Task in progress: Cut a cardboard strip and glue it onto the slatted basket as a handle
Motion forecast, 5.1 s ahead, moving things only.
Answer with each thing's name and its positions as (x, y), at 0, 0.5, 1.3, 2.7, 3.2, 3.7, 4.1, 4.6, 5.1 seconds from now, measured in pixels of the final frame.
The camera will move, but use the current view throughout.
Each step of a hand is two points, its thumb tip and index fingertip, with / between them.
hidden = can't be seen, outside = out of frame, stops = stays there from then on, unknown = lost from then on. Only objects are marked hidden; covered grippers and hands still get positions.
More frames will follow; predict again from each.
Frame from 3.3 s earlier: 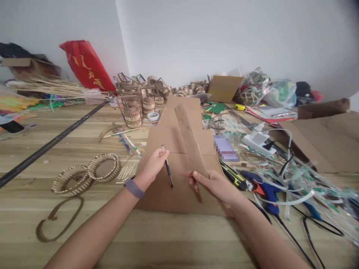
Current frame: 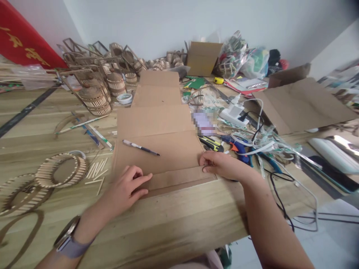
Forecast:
left hand: (146, 187)/(153, 176) (147, 188)/(154, 178) (131, 194)/(144, 179) unknown

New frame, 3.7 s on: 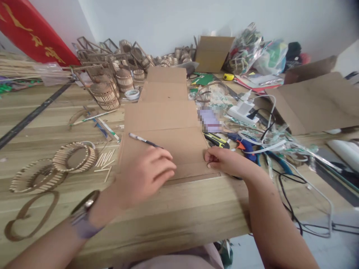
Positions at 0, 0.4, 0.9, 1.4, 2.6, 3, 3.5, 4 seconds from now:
right hand: (212, 165)/(210, 164) (212, 165)/(210, 164) (211, 165)/(210, 164) (212, 164)/(211, 165) (208, 165)/(210, 165) (207, 165)/(210, 165) (211, 172)/(208, 164) (215, 173)/(208, 164)

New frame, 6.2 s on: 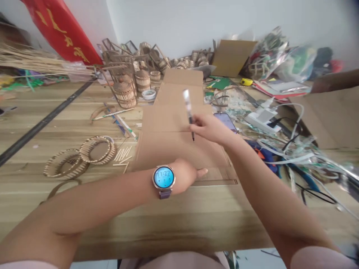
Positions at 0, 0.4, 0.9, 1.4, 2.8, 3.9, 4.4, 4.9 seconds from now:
black and clear pen: (190, 115) (281, 184) (275, 189) (273, 197) (256, 198) (221, 202) (266, 194) (248, 206)
left hand: (183, 180)/(209, 171) (183, 171)/(212, 171) (185, 175)/(214, 173) (190, 172)/(219, 180) (182, 167)/(217, 180) (187, 170)/(218, 179) (181, 168)/(218, 182) (183, 169)/(218, 181)
right hand: (190, 129)/(192, 131) (242, 169)/(242, 168) (241, 174)/(240, 175) (233, 183)/(232, 187) (222, 185)/(219, 186) (198, 191)/(195, 192) (228, 185)/(225, 186) (214, 192)/(211, 191)

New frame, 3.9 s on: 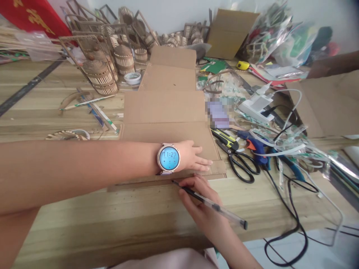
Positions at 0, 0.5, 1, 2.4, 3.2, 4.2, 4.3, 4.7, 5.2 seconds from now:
black and clear pen: (208, 203) (256, 192) (236, 209) (297, 193) (193, 194) (219, 180) (217, 178) (208, 177) (209, 179)
long brown cardboard strip: (179, 172) (178, 172) (179, 172) (180, 172) (179, 171) (166, 169) (165, 166) (157, 170) (158, 171)
left hand: (174, 164)/(206, 172) (169, 163)/(206, 175) (171, 164)/(207, 174) (174, 163)/(206, 175) (179, 166)/(206, 179) (148, 168)/(159, 156) (137, 169)/(144, 161) (118, 176)/(128, 170) (116, 180)/(128, 173)
right hand: (185, 188)/(181, 190) (216, 181)/(214, 181) (201, 190)/(198, 189) (257, 179)/(257, 179) (174, 187)/(169, 186) (206, 172)/(200, 167) (203, 171)/(198, 166) (193, 170)/(189, 165) (193, 171)/(190, 166)

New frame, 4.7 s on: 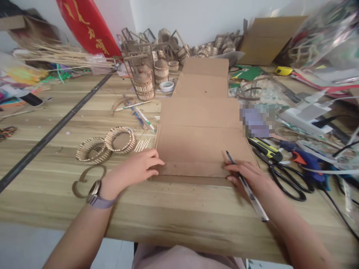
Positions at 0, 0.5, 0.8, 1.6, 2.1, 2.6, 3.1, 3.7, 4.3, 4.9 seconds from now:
black and clear pen: (246, 185) (248, 188) (257, 187) (259, 189) (258, 189) (257, 189) (257, 189) (264, 189) (194, 191) (181, 192)
long brown cardboard strip: (191, 170) (192, 171) (196, 171) (198, 172) (197, 173) (197, 173) (198, 173) (202, 172) stops
left hand: (156, 169)/(164, 166) (154, 173)/(164, 169) (161, 174)/(169, 171) (160, 176)/(168, 173) (160, 176)/(167, 175) (160, 176)/(167, 176) (161, 172)/(166, 176) (163, 166)/(188, 173) (163, 170)/(189, 174) (169, 169)/(188, 175)
right hand: (228, 176)/(223, 170) (228, 177)/(224, 172) (235, 175)/(231, 170) (236, 177)/(232, 172) (236, 177)/(232, 172) (236, 178)/(232, 172) (235, 177)/(231, 170) (241, 176)/(235, 165) (173, 185)/(169, 185) (164, 184)/(159, 184)

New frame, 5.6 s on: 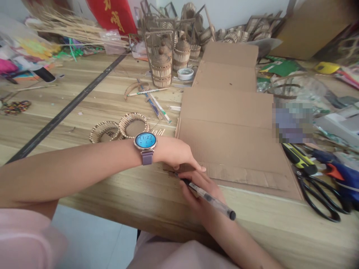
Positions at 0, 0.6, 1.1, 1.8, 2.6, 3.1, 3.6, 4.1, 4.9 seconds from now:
black and clear pen: (204, 196) (273, 214) (204, 192) (216, 190) (273, 194) (260, 160) (278, 197) (270, 189) (245, 142)
long brown cardboard strip: (223, 173) (222, 173) (222, 172) (221, 172) (222, 171) (218, 144) (222, 140) stops
left hand: (178, 163)/(205, 171) (175, 164)/(204, 171) (177, 163)/(205, 172) (176, 164)/(203, 171) (175, 160)/(201, 166) (195, 183)/(195, 175) (194, 181)/(198, 164) (188, 174)/(193, 158) (189, 174)/(194, 159)
right hand: (185, 181)/(179, 181) (227, 188)/(222, 188) (184, 180)/(178, 179) (195, 181)/(189, 180) (256, 183)/(247, 174) (248, 155)/(244, 146) (262, 192)/(258, 173) (261, 179)/(258, 167) (247, 156)/(239, 156)

